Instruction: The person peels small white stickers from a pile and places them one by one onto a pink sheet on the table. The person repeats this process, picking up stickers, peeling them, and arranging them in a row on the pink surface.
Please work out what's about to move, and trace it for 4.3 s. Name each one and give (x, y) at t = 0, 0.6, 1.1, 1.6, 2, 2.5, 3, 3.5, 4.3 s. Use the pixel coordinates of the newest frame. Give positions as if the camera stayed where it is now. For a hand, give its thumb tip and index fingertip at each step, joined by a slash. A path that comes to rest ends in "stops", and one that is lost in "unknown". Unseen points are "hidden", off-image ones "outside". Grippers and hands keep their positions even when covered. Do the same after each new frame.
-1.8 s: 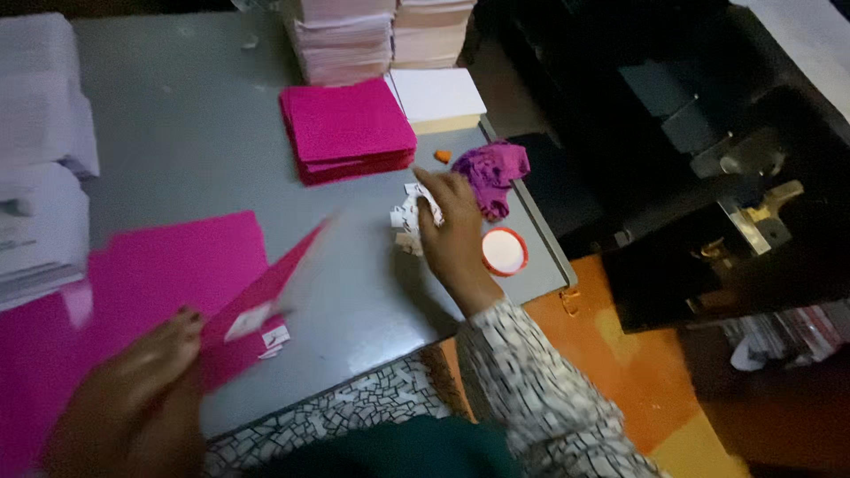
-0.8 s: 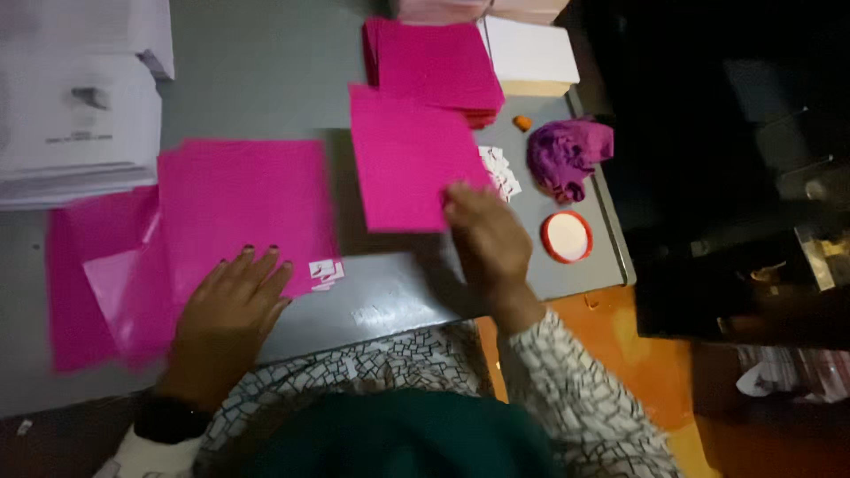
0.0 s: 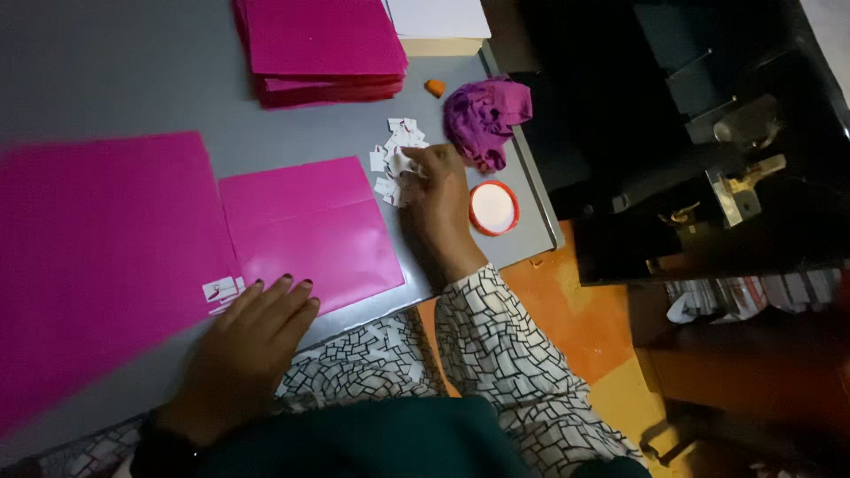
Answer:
small white sticker with red mark: hidden (401, 171) (398, 195) (369, 278) (369, 283) (367, 293) (364, 295) (368, 308) (374, 314)
left hand: (293, 336)/(317, 301) (290, 332)/(312, 307) (309, 302)/(322, 278) (360, 283)/(364, 277) (356, 288)/(362, 290) (357, 291)/(355, 278) (352, 297)/(346, 274) (362, 315)/(359, 293) (367, 325)/(361, 280)
right hand: (410, 181)/(405, 154) (397, 177)/(402, 165) (401, 191)/(411, 191) (362, 291)/(378, 269) (364, 293)/(373, 276) (353, 298)/(363, 285) (363, 306)/(367, 292) (376, 314)/(371, 302) (378, 315)/(378, 308)

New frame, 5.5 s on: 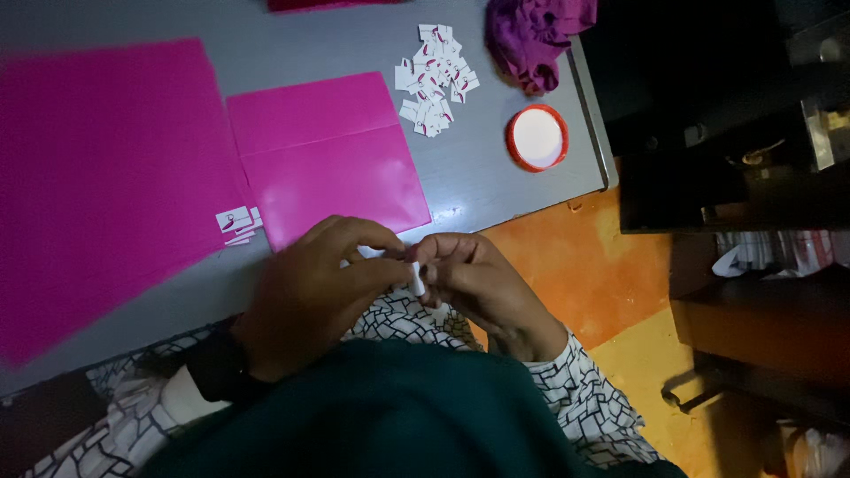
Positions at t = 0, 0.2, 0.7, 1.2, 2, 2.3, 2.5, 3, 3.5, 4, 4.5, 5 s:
small white sticker with red mark: (417, 278) (417, 284) (419, 273) (432, 260) (484, 241) (532, 224) (540, 223) (632, 172) (619, 172) (621, 169) stops
small white sticker with red mark: hidden hidden hidden hidden hidden hidden hidden hidden hidden hidden (452, 80) (452, 121)
left hand: (394, 280)/(412, 273) (400, 287)/(408, 265) (397, 291)/(387, 289) (408, 250)/(416, 260) (461, 246)/(465, 244) (517, 223)/(517, 229) (528, 220)/(528, 227) (494, 212)/(509, 204) (479, 208)/(493, 202) (456, 193)/(474, 188) (399, 188)/(414, 179) (409, 176)/(422, 164)
right hand: (421, 274)/(416, 274) (422, 278)/(418, 277) (429, 268)/(423, 271) (438, 271)/(440, 262) (504, 268)/(505, 248) (555, 230)/(537, 223) (549, 230)/(546, 228) (633, 175)/(638, 179) (615, 176)/(621, 177) (624, 146)/(642, 137) (454, 82)/(456, 63) (456, 128)/(461, 110)

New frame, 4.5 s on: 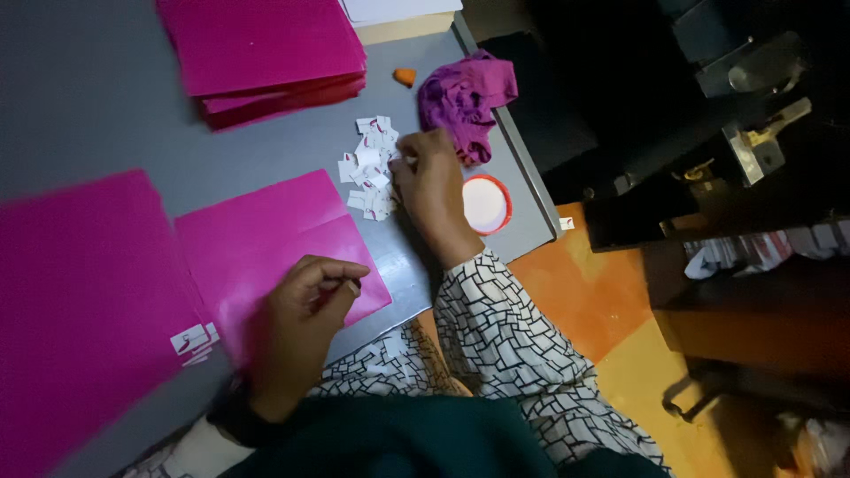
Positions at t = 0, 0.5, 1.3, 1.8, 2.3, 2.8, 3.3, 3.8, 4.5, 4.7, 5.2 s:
small white sticker with red mark: (396, 162) (397, 210) (409, 286) (413, 293) (409, 291) (404, 292) (394, 305) (374, 312) (376, 326) stops
left hand: (353, 282)/(366, 271) (360, 270)/(372, 254) (391, 294)/(388, 262) (395, 300)/(390, 267) (390, 294)/(388, 265) (395, 310)/(401, 276) (391, 312)/(387, 305) (380, 325)/(362, 299) (384, 338)/(370, 310) (380, 338)/(370, 313) (378, 334)/(369, 316)
right hand: (398, 164)/(397, 147) (402, 215)/(403, 199) (404, 294)/(414, 278) (403, 292)/(408, 287) (403, 296)/(412, 285) (414, 295)/(422, 284) (407, 311)/(403, 302) (396, 320)/(391, 319) (396, 337)/(393, 337) stops

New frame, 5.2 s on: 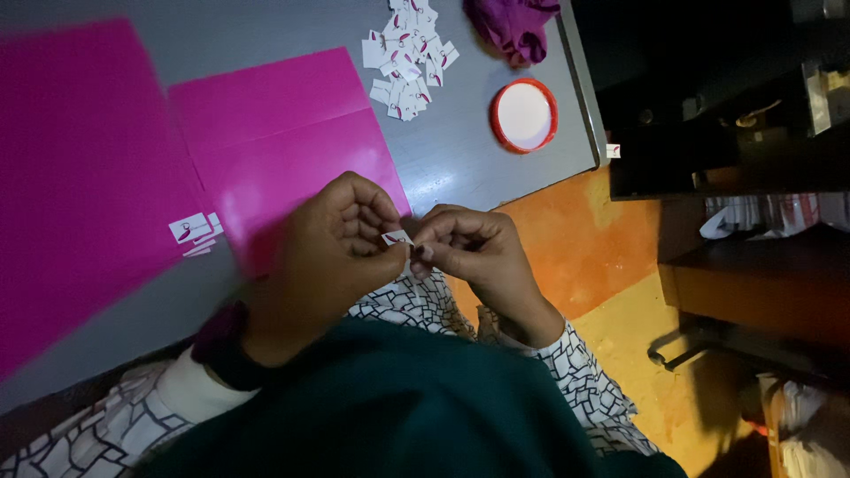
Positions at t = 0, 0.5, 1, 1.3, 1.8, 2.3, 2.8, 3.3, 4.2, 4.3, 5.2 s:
small white sticker with red mark: (397, 238) (397, 238) (399, 237) (422, 231) (413, 231) (404, 223) (447, 287) (600, 156) (608, 137) stops
left hand: (401, 246)/(394, 223) (401, 251)/(392, 223) (405, 250)/(393, 226) (413, 245)/(413, 231) (404, 230)/(407, 227) (387, 221)/(394, 215) (459, 269)/(429, 217) (450, 249)/(427, 210) (437, 240)/(429, 205) (436, 238)/(430, 205) (384, 222)/(382, 201)
right hand: (418, 249)/(412, 252) (417, 249)/(412, 252) (419, 250)/(419, 253) (422, 240)/(421, 246) (425, 243)/(420, 240) (472, 262)/(466, 273) (463, 265)/(445, 270) (624, 172)/(625, 178) (610, 138)/(615, 139) (609, 138)/(614, 140) (508, 100)/(505, 87)

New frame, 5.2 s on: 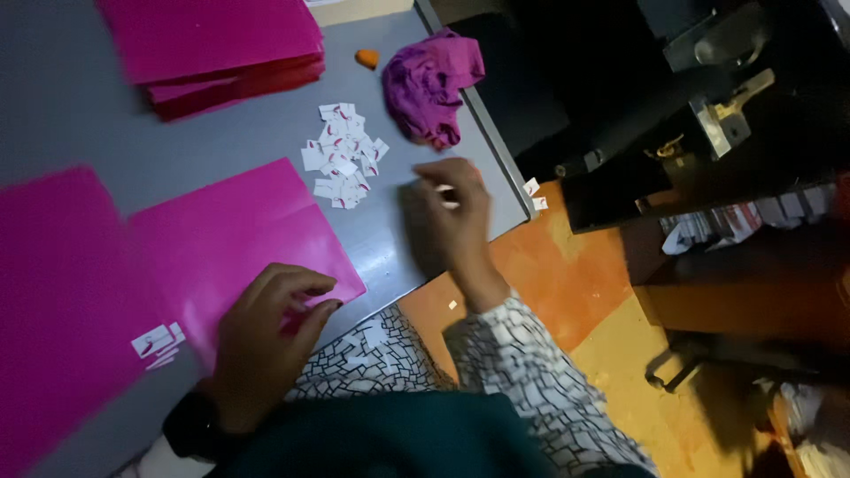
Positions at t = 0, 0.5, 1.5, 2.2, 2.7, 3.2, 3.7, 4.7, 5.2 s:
small white sticker with red mark: hidden hidden (372, 163) (374, 170) (371, 172) (354, 154) (340, 279) (339, 281) (332, 280)
left hand: (333, 300)/(329, 281) (295, 312)/(293, 296) (306, 318)/(308, 302) (308, 318)/(310, 304) (303, 318)/(305, 301) (301, 312)/(303, 298) (324, 280)/(335, 272) (330, 280)/(333, 272) (330, 292)/(320, 271)
right hand: (431, 177)/(427, 166) (377, 160)/(381, 144) (394, 174)/(376, 153) (391, 178)/(384, 164) (374, 175)/(376, 164) (366, 155)/(357, 151) (339, 275)/(346, 288) (329, 291)/(341, 271) (338, 293)/(341, 287)

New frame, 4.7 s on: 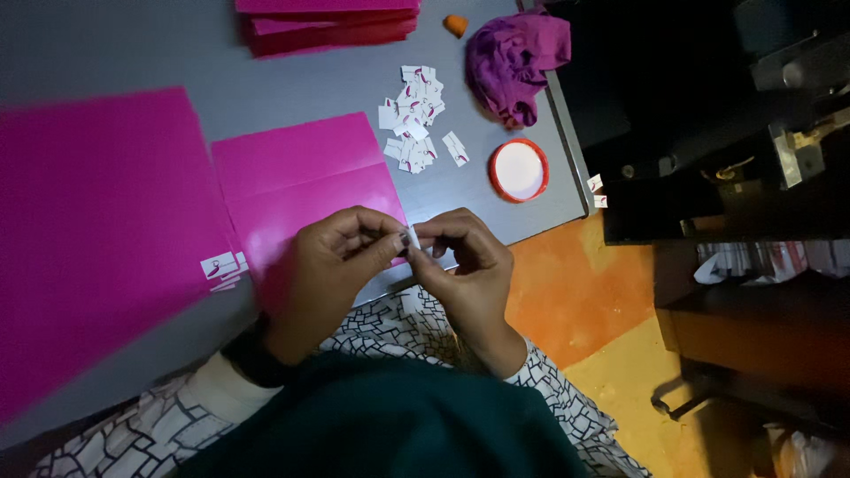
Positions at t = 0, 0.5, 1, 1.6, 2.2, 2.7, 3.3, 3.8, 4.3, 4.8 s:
small white sticker with red mark: (412, 238) (402, 236) (401, 242) (399, 242) (398, 243) (396, 245) (397, 247) (410, 252) (405, 253) (423, 252)
left hand: (405, 235)/(406, 228) (400, 248)/(393, 226) (406, 252)/(377, 227) (401, 254)/(374, 227) (398, 255)/(371, 233) (394, 256)/(369, 237) (400, 261)/(378, 243) (405, 267)/(410, 242) (388, 251)/(391, 253) (388, 269)/(390, 282)
right hand: (400, 246)/(415, 228) (406, 250)/(409, 245) (409, 260)/(408, 255) (409, 259)/(407, 257) (407, 258)/(403, 256) (407, 260)/(403, 256) (409, 260)/(407, 260) (414, 255)/(413, 257) (429, 252)/(418, 246) (409, 267)/(398, 257)

